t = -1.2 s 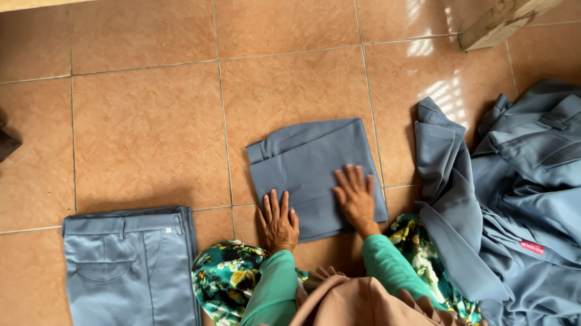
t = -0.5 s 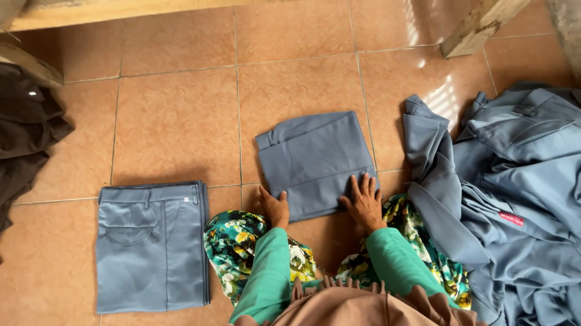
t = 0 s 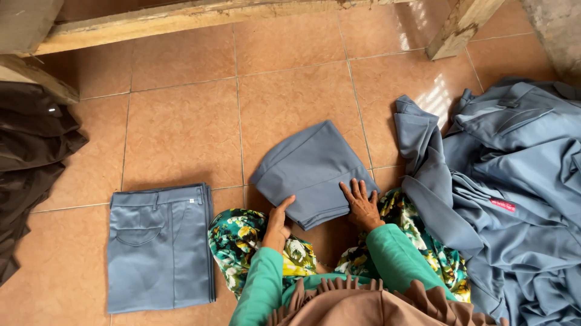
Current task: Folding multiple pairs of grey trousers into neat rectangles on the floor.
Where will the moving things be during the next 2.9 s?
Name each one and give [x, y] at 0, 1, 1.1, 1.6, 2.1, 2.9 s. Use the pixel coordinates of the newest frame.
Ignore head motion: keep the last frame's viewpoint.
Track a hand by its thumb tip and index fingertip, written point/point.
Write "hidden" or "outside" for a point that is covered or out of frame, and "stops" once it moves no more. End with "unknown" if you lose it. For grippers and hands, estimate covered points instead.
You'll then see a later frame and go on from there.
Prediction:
folded grey trousers: [314, 175] [310, 165] [311, 163] [299, 178] [203, 178] [167, 244]
left hand: [299, 190]/[281, 198] [309, 202]/[307, 213] [312, 198]/[303, 209] [297, 202]/[286, 200] [156, 217]/[146, 207] [193, 293]/[181, 295]
right hand: [351, 218]/[341, 185] [331, 208]/[331, 203] [330, 208]/[330, 202] [348, 173]/[348, 181] [249, 127]/[258, 116] [193, 192]/[189, 179]

